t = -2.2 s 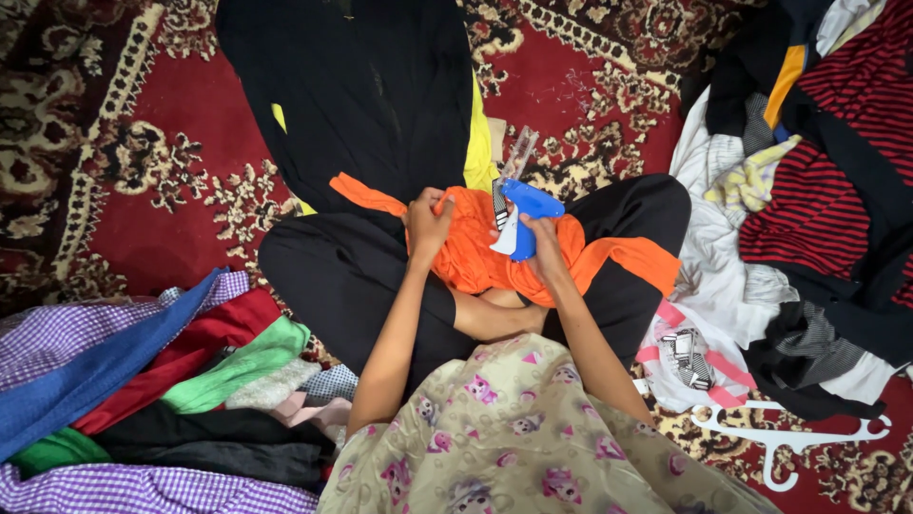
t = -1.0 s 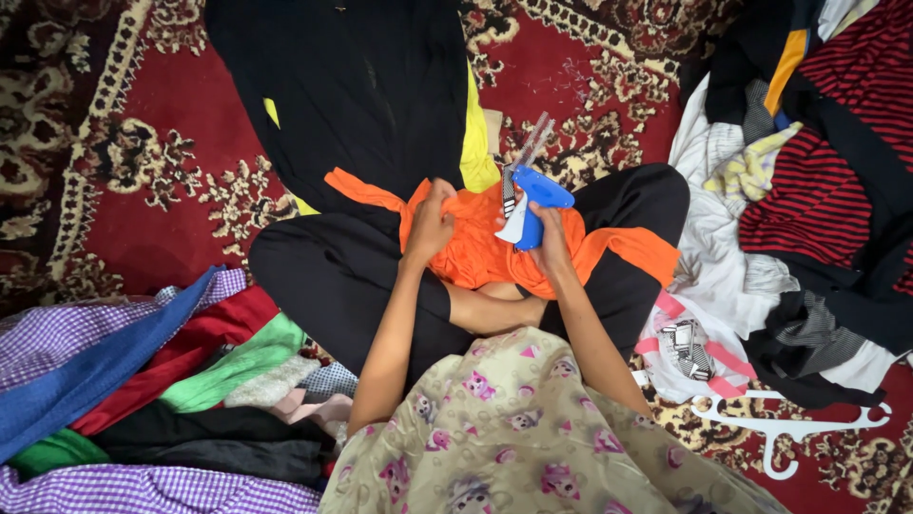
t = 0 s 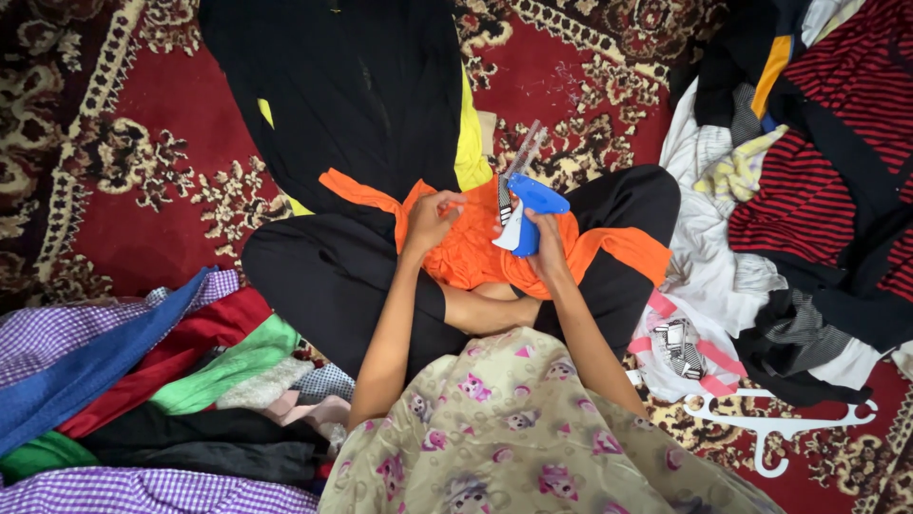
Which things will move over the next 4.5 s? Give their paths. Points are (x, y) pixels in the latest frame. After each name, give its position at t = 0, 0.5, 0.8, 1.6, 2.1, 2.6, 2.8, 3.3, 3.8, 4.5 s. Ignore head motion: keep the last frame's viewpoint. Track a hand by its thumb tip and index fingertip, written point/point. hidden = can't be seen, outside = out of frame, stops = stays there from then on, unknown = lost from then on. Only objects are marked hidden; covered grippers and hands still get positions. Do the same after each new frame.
blue and white tagging gun: (529, 208) (521, 225) (517, 226) stops
right hand: (519, 198)/(524, 197) (515, 223)/(515, 218) (512, 221)/(513, 219) (510, 224)/(511, 224) (505, 223)/(509, 221) (500, 225)/(503, 224) (491, 225)/(495, 228) (489, 224)/(496, 235) (501, 225)/(502, 242) (502, 222)/(499, 241)

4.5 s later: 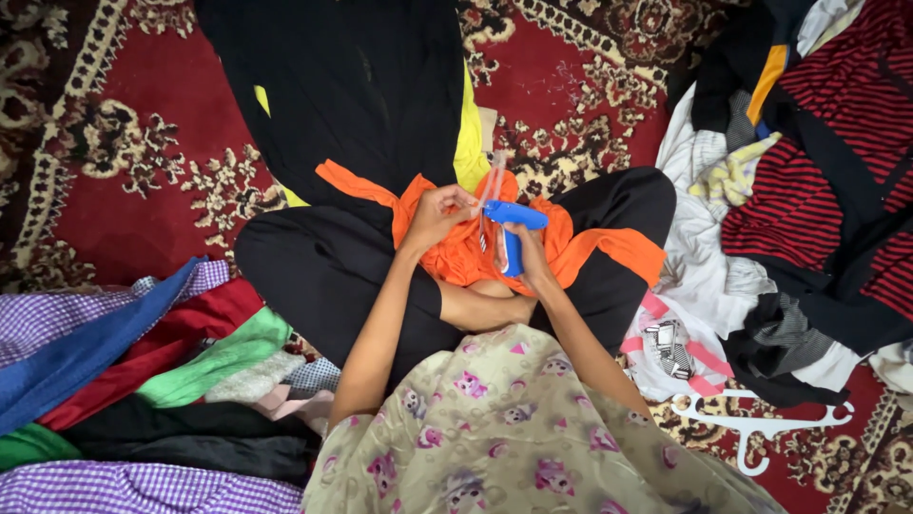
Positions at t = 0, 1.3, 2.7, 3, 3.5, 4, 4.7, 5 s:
blue and white tagging gun: (512, 226) (515, 225) (520, 191) (517, 192) (503, 192) (497, 186) (514, 186) (506, 187)
left hand: (480, 213)/(476, 201) (472, 195)/(471, 195) (466, 192)/(470, 188) (483, 205)/(477, 191) (476, 199)/(476, 199) (478, 201)/(476, 204) stops
right hand: (501, 222)/(498, 241) (496, 218)/(496, 229) (486, 199)/(500, 189) (483, 199)/(494, 203) (481, 208)/(489, 199) (479, 204)/(490, 196) (485, 195)/(494, 186) (479, 203)/(492, 190)

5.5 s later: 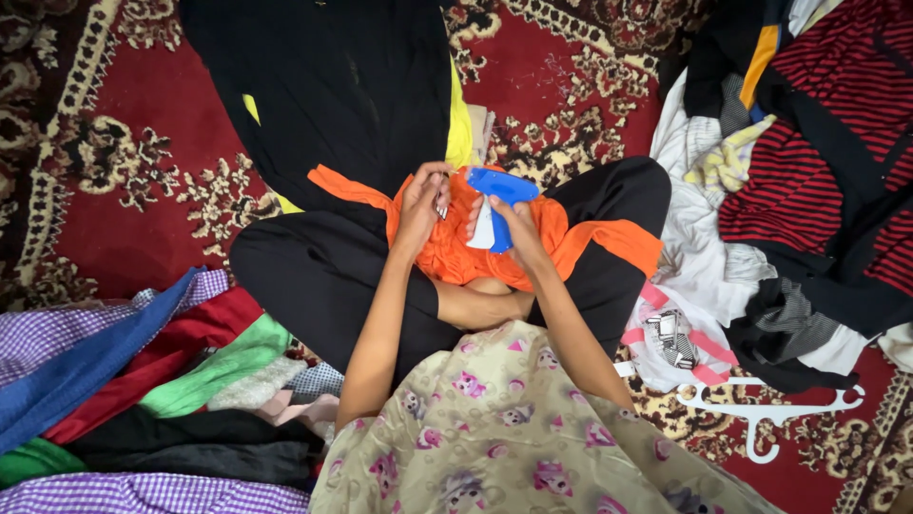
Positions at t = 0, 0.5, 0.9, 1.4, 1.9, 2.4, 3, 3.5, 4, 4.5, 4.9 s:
blue and white tagging gun: (498, 200) (489, 207) (485, 209) (489, 208) (478, 215) (483, 207) (510, 214) (496, 225) stops
black and white striped clothing tag: (442, 204) (437, 210) (445, 212) (465, 214) stops
left hand: (437, 177)/(447, 168) (439, 179)/(439, 171) (456, 194)/(453, 182) (442, 180)/(450, 165) (452, 187)/(447, 181) (441, 176)/(441, 161) (442, 189)/(436, 193) (441, 194)/(436, 186) (444, 196)/(453, 183) (453, 197)/(456, 186) (466, 204)/(465, 193)
right hand: (473, 189)/(481, 200) (460, 203)/(467, 202) (472, 208)/(474, 200) (475, 210)/(473, 209) (464, 222)/(470, 215) (469, 214)/(471, 224) (489, 202)/(494, 210) (476, 213)/(483, 225) (476, 211)/(485, 224) (474, 210)/(484, 224) (483, 210)/(490, 223)

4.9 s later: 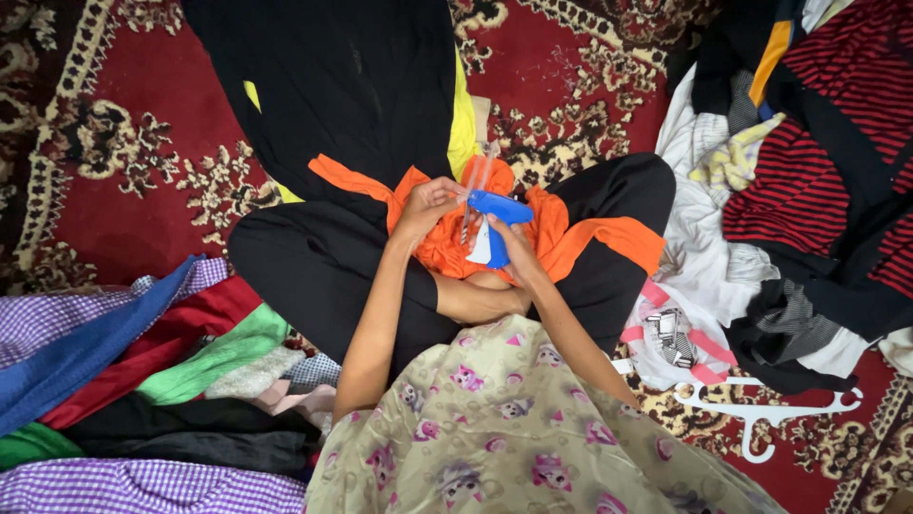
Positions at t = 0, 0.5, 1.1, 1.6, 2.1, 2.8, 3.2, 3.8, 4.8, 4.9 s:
left hand: (468, 199)/(467, 187) (470, 200)/(470, 190) (468, 204)/(467, 192) (468, 196)/(470, 186) (461, 188)/(462, 178) (443, 178)/(447, 170) (442, 179)/(446, 170) (444, 179)/(448, 172) (473, 195)/(471, 196) (465, 190)/(465, 191)
right hand: (485, 206)/(492, 219) (476, 209)/(479, 220) (483, 213)/(483, 240) (483, 204)/(485, 220) (495, 202)/(486, 215) (510, 201)/(478, 219) (513, 201)/(480, 219) (526, 207)/(492, 229) (491, 200)/(485, 216) (495, 199)/(490, 215)

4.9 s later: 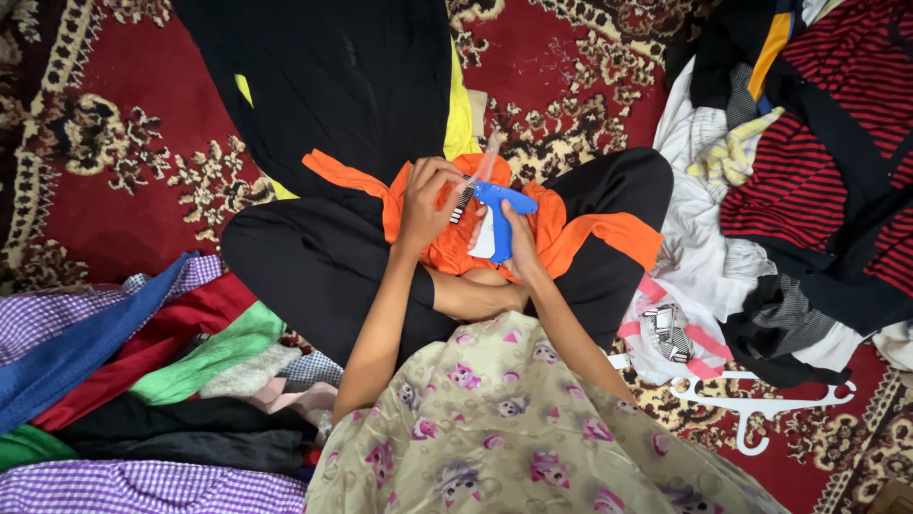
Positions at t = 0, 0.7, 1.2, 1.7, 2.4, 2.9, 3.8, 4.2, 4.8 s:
left hand: (463, 184)/(463, 186) (447, 174)/(445, 175) (448, 174)/(451, 179) (406, 163)/(405, 161) (469, 188)/(458, 166) (462, 179)/(454, 179) (479, 195)/(472, 192) (443, 169)/(438, 160) (447, 179)/(444, 181)
right hand: (493, 194)/(488, 210) (490, 191)/(486, 212) (487, 193)/(486, 212) (509, 190)/(487, 203) (516, 192)/(489, 200) (495, 191)/(482, 210) (494, 193)/(484, 210) (507, 196)/(482, 202) (501, 199)/(480, 208)

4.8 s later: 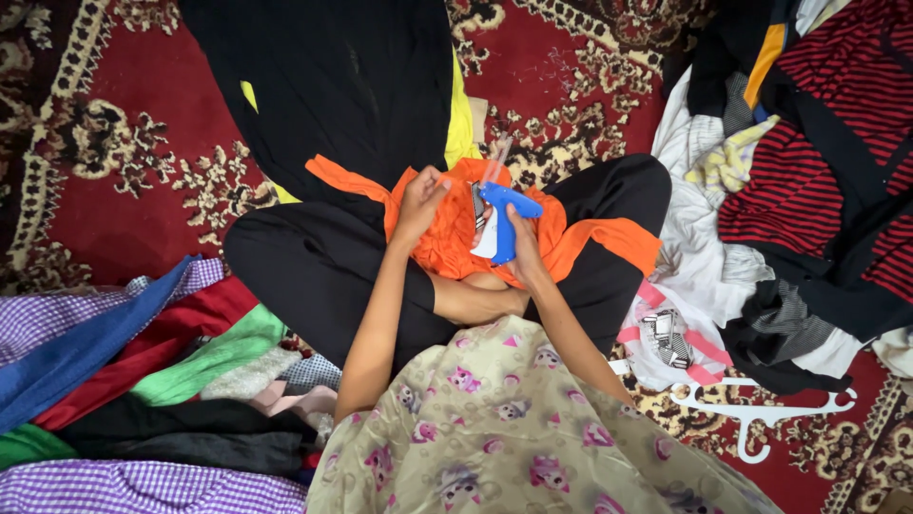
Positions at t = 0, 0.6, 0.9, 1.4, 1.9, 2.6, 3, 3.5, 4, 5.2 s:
blue and white tagging gun: (505, 214) (501, 216) (500, 216) (500, 216) (496, 217) (495, 218) (497, 218) (495, 217) (495, 217) (529, 141)
left hand: (448, 183)/(444, 186) (447, 188)/(457, 176) (451, 189)/(456, 175) (458, 190)/(459, 179) (467, 197)/(466, 189) (468, 203)/(466, 192) (467, 202)/(466, 189) (465, 192)/(465, 180) (436, 177)/(437, 172) (423, 172)/(422, 167)
right hand: (501, 203)/(480, 212) (497, 205)/(472, 219) (494, 205)/(478, 214) (494, 204)/(483, 213) (487, 204)/(482, 215) (482, 201)/(482, 226) (491, 203)/(482, 231) (479, 196)/(479, 223) (480, 208)/(476, 217) (532, 164)/(546, 137)

